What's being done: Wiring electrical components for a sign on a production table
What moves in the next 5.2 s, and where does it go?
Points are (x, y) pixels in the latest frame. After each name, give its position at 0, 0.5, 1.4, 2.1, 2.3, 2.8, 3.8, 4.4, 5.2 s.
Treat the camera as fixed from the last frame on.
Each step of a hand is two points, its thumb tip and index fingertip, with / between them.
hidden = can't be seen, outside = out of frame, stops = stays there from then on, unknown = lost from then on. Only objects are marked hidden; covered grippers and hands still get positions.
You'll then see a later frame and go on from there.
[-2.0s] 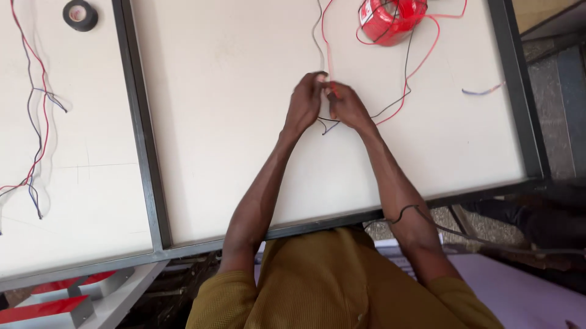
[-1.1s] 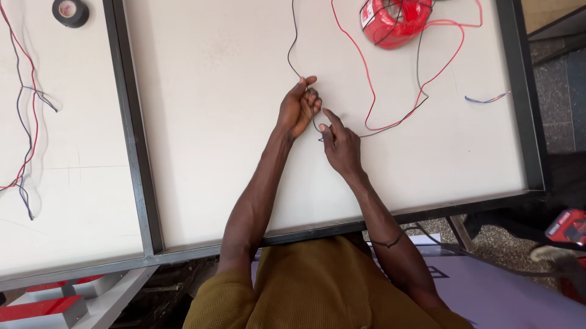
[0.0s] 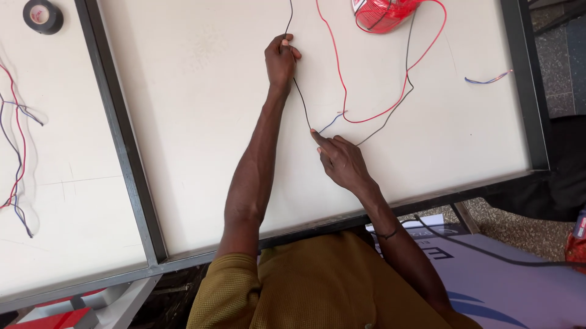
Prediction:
red wire coil: (385, 13) (385, 13) (385, 13) (385, 13) (385, 13) (385, 13) (385, 13) (385, 13) outside
short blue and black wire piece: (331, 122) (332, 116) (336, 119) (334, 124) (318, 134) stops
long red wire: (347, 119) (347, 119) (347, 119) (375, 121) (364, 103) (364, 103) (361, 109) (364, 115) (339, 110)
long black wire: (303, 102) (318, 124) (325, 137) (368, 128) (355, 103) (358, 108) (348, 139) (336, 142) (376, 91)
left hand: (283, 42)/(294, 38) (323, 130)/(324, 130) (325, 134)/(325, 133) (321, 126)/(324, 126) (310, 118)/(315, 116) (307, 92)/(311, 90) (333, 119)/(329, 98) (321, 123)/(320, 117) (386, 34)/outside
right hand: (323, 149)/(312, 130) (326, 148)/(325, 132) (335, 153)/(331, 147) (356, 82)/(353, 82) (328, 129)/(321, 122) (353, 120)/(348, 118) (363, 140)/(356, 127) (389, 110)/(387, 108) outside

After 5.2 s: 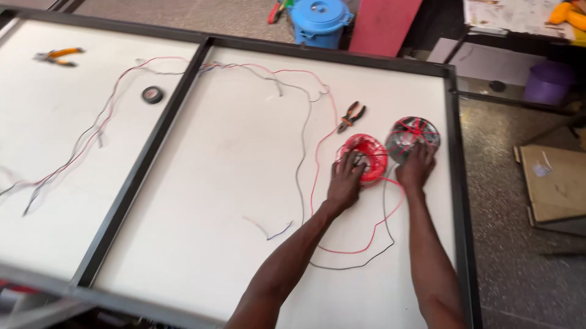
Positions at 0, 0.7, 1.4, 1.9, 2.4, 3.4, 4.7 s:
red wire coil: (363, 159) (358, 160) (237, 173) (162, 192) (156, 199) stops
black wire coil: (413, 139) (413, 167) (305, 167) (217, 173) stops
orange and black pliers: (350, 117) (350, 117) (350, 117) (350, 117) (350, 117) (350, 117) (321, 217)
long red wire: (316, 219) (316, 219) (316, 219) (316, 219) (265, 214) (248, 181) (248, 181)
long black wire: (302, 215) (302, 215) (302, 215) (302, 215) (212, 213) (222, 241) (222, 241)
left hand: (357, 186)/(365, 165) (356, 192)/(351, 177) (243, 209)/(232, 196) (179, 214)/(169, 201) (219, 214)/(217, 213) (297, 195)/(302, 188) (280, 199)/(290, 193)
right hand: (405, 164)/(417, 142) (406, 186)/(419, 171) (306, 194)/(322, 175) (224, 189)/(221, 175) (262, 217)/(258, 216) (303, 204)/(304, 196) (320, 249)/(311, 210)

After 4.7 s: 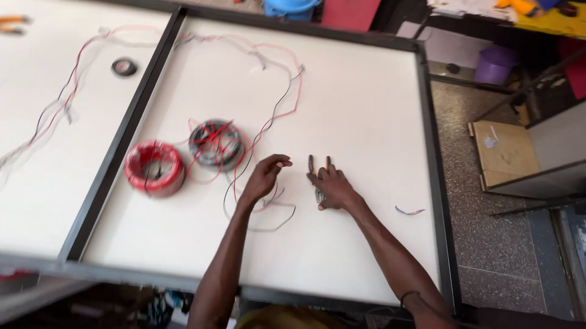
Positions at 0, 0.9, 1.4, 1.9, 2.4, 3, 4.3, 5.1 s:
orange and black pliers: (320, 181) (296, 225) (296, 225) (296, 225) (296, 225) (296, 225) (296, 225) (327, 216)
long red wire: (256, 146) (256, 146) (293, 161) (281, 202) (310, 200) (304, 199) (284, 199) (284, 200)
long black wire: (227, 206) (240, 189) (187, 189) (199, 208) stops
left hand: (281, 164)/(290, 158) (239, 188)/(246, 184) (177, 179)/(185, 167) (287, 198)/(288, 172) (256, 239)/(262, 210) (279, 195)/(275, 193) (289, 186)/(291, 184) (289, 185)/(288, 178)
right hand: (319, 211)/(309, 176) (312, 171)/(310, 167) (320, 165)/(313, 163) (300, 200)/(296, 198) (332, 180)/(316, 186) (339, 185)/(321, 187) (317, 189)/(299, 193) (334, 228)/(340, 213)

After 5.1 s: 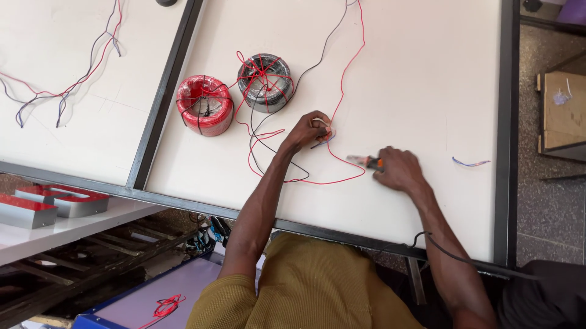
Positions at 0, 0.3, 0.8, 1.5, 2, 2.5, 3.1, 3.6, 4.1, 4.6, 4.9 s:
orange and black pliers: (369, 163) (387, 141) (325, 148) (330, 142) (338, 143) (340, 146) (328, 165) (394, 110) (392, 143) stops
short blue and black wire piece: (320, 143) (321, 143) (321, 135) (314, 144) (309, 138) (307, 136) hidden hidden hidden (306, 142) (300, 146)
long red wire: (330, 142) (331, 142) (333, 108) (335, 105) (337, 101) (332, 105) (337, 128) (327, 125) (326, 114) (288, 118) (291, 121)
left hand: (331, 130)/(331, 123) (331, 125)/(333, 123) (340, 105)/(340, 103) (340, 107)/(341, 105) (332, 101)/(344, 102) (331, 106)/(340, 105) (334, 100)/(342, 99) (322, 109)/(333, 104) (317, 121)/(323, 129) (287, 120)/(288, 123) (290, 122)/(293, 124)
right hand: (374, 175)/(382, 162) (381, 154)/(377, 135) (327, 162)/(321, 144) (329, 139)/(328, 133) (328, 150)/(329, 142) (326, 154)/(331, 148) (322, 168)/(321, 153) (384, 110)/(415, 88) (345, 80)/(337, 77) (357, 114)/(360, 115) (301, 134)/(298, 129)

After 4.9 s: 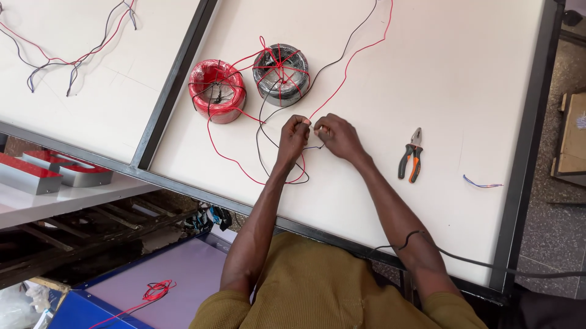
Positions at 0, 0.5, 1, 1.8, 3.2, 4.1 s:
long red wire: (309, 120) (332, 133) (331, 135) (330, 132) (327, 138) (332, 137)
left hand: (308, 121)/(310, 124) (328, 137)/(331, 135) (330, 138)/(330, 134) (321, 131)/(325, 130) (324, 137)/(325, 137) (326, 141)/(329, 140)
right hand: (318, 134)/(314, 129) (334, 129)/(332, 129) (332, 129)/(329, 126) (336, 130)/(338, 127) (333, 137)/(332, 130) (337, 131)/(333, 127)

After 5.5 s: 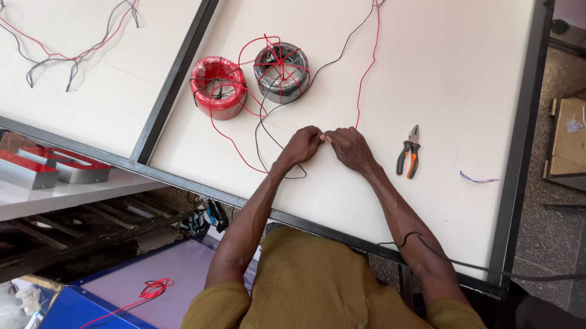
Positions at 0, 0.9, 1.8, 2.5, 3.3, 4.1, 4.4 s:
left hand: (324, 135)/(322, 142) (324, 135)/(326, 138) (325, 130)/(329, 131) (326, 135)/(326, 134) (321, 135)/(320, 135) stops
right hand: (328, 139)/(324, 134) (328, 131)/(332, 134) (334, 138)/(334, 136) (336, 133)/(335, 122) (333, 134)/(328, 132) (328, 128)/(331, 133) (335, 116)/(331, 125)

